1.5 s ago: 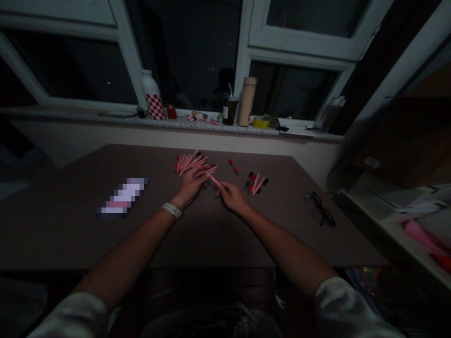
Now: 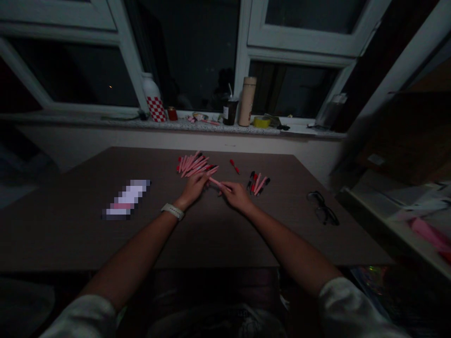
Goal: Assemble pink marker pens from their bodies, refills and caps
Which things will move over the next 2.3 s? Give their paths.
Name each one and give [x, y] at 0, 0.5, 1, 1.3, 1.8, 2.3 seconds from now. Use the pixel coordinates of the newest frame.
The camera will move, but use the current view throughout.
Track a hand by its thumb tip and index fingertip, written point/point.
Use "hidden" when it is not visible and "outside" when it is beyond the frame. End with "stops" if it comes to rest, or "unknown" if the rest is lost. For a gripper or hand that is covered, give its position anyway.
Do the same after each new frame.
pink pen body: [224, 188] [225, 186] [226, 187] [232, 180] [232, 178] [226, 170]
right hand: [219, 185]/[215, 186] [219, 184]/[217, 192] [219, 187]/[217, 187] [225, 178]/[227, 179] [238, 169]/[246, 172] [235, 173]/[245, 170]

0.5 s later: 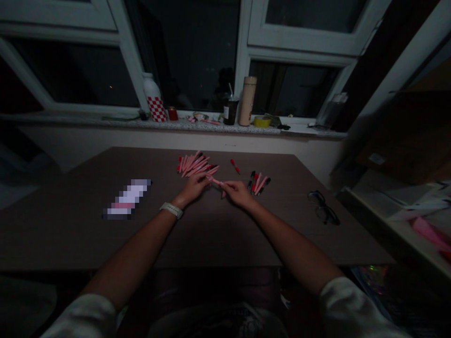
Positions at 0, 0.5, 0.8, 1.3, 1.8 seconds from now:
pink pen body: [225, 186] [226, 187] [233, 180] [233, 178] [227, 170]
right hand: [220, 184]/[218, 192] [220, 186]/[218, 187] [226, 177]/[228, 178] [239, 169]/[246, 172] [236, 173]/[245, 170]

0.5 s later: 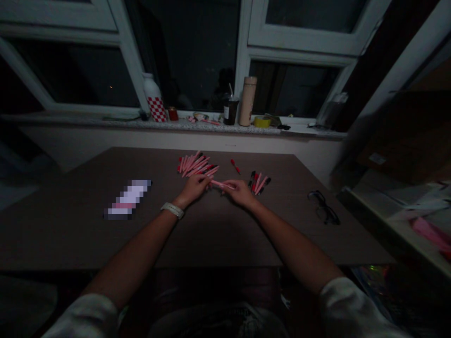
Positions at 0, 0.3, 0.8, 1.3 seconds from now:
pink pen body: [227, 187] [233, 180] [233, 178] [227, 170]
left hand: [214, 177]/[210, 188] [215, 177]/[214, 183] [222, 187]/[221, 187] [212, 181]/[212, 182]
right hand: [220, 186]/[218, 187] [227, 177]/[229, 178] [239, 169]/[247, 172] [236, 173]/[246, 170]

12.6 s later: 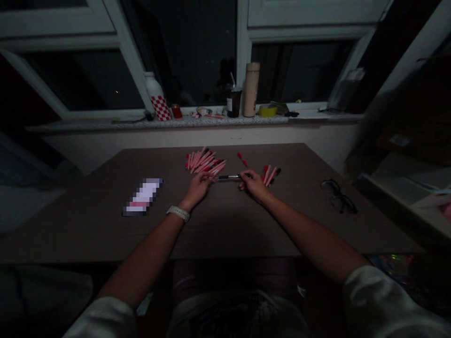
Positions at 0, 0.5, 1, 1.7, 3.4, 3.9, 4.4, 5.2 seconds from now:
clear and black pen: [233, 177] [235, 178] [235, 178] [240, 174] [254, 170] [236, 178] stops
black pen grip: [223, 177] [226, 178] [226, 178] [231, 174] [244, 171] [226, 181] [222, 183] [221, 180]
left hand: [214, 177]/[213, 177] [211, 185]/[215, 183] [211, 185]/[214, 183] [213, 178]/[213, 180] [216, 186]/[216, 186] [219, 184]/[219, 183] [220, 181]/[220, 184] [218, 180]/[218, 181]
right hand: [238, 172]/[241, 175] [242, 174]/[242, 175] [242, 174]/[243, 175] [248, 170]/[249, 171] [263, 164]/[263, 165] [240, 172]/[243, 174] [234, 175]/[236, 181] [235, 175]/[237, 176]

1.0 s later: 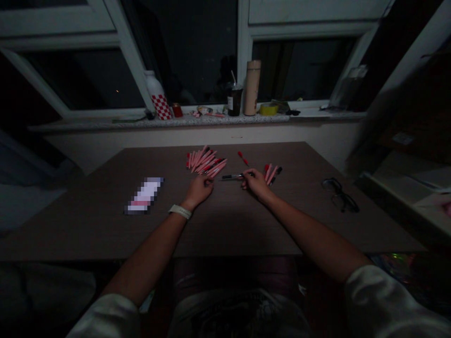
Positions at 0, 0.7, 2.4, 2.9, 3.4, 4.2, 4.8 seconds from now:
clear and black pen: [236, 177] [241, 173] [255, 169] [236, 177] [233, 180] stops
black pen grip: [227, 177] [232, 173] [245, 169] [227, 180] [223, 181] stops
left hand: [212, 184]/[215, 182] [214, 176]/[214, 179] [217, 185]/[217, 185] [220, 183]/[220, 181] [221, 180]/[221, 183] [219, 179]/[219, 180] [222, 181]/[221, 179]
right hand: [243, 172]/[243, 173] [248, 169]/[249, 170] [264, 163]/[264, 163] [241, 171]/[244, 172] [235, 173]/[237, 180] stops

